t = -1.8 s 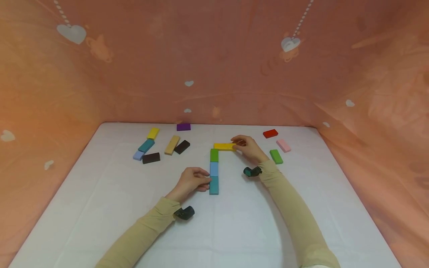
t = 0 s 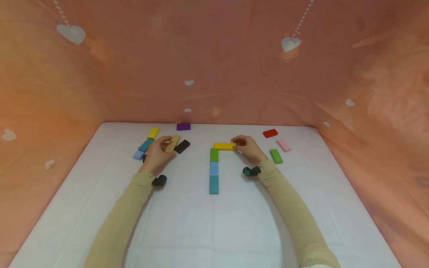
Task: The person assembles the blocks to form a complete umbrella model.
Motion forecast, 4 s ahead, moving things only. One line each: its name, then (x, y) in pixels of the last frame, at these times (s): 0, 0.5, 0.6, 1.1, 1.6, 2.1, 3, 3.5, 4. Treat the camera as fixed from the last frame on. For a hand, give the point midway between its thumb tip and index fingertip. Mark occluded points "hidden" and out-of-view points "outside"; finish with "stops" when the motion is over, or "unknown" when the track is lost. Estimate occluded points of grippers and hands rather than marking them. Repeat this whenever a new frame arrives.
long natural wood block: (172, 144) (173, 144) (173, 144) (173, 145) (172, 145) (181, 141) (196, 154) (195, 148) (198, 146)
dark brown block: (182, 147) (182, 147) (182, 147) (182, 147) (182, 147) (182, 147) (184, 143) (182, 138) (183, 138)
left hand: (171, 146) (169, 146) (169, 146) (168, 147) (168, 146) (178, 142) (192, 155) (191, 148) (194, 146)

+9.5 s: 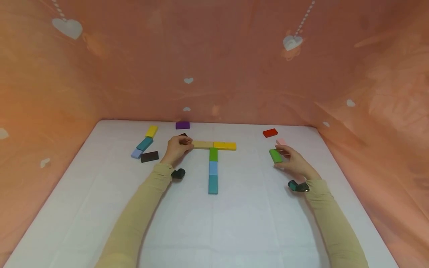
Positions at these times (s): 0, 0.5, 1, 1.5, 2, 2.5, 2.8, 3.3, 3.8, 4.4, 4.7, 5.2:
green block: (276, 156) (276, 156) (276, 156) (276, 156) (275, 151) (262, 144) (253, 140) (245, 140) (243, 139) (240, 140) stops
right hand: (272, 156) (272, 156) (273, 156) (271, 156) (269, 152) (259, 145) (250, 141) (242, 140) (239, 140) stops

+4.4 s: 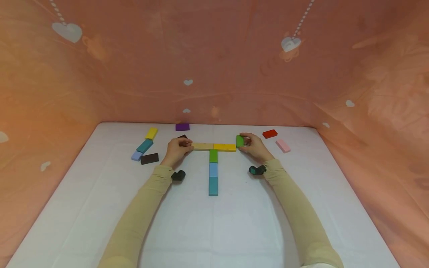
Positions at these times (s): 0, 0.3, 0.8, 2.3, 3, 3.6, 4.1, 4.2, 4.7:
right hand: (237, 142) (237, 142) (236, 142) (237, 141) (256, 134) (278, 137) (281, 142) stops

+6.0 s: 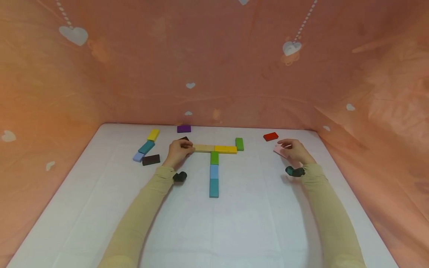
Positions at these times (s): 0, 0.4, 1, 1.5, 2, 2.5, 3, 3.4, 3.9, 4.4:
pink block: (280, 150) (275, 142) (250, 121) (236, 122) (232, 129) (232, 131) stops
right hand: (277, 148) (273, 138) (248, 118) (233, 120) (230, 126) (229, 127) (231, 128) (233, 128) (236, 132) (234, 132)

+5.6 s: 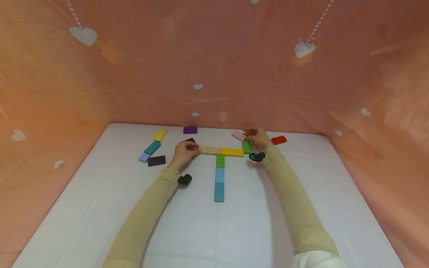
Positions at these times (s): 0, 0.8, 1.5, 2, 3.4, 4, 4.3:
red block: (279, 140) (279, 140) (278, 140) (279, 140) (276, 138) (254, 124) hidden
right hand: (242, 135) (271, 125) (278, 138) (278, 140) (272, 139) (250, 126) unknown

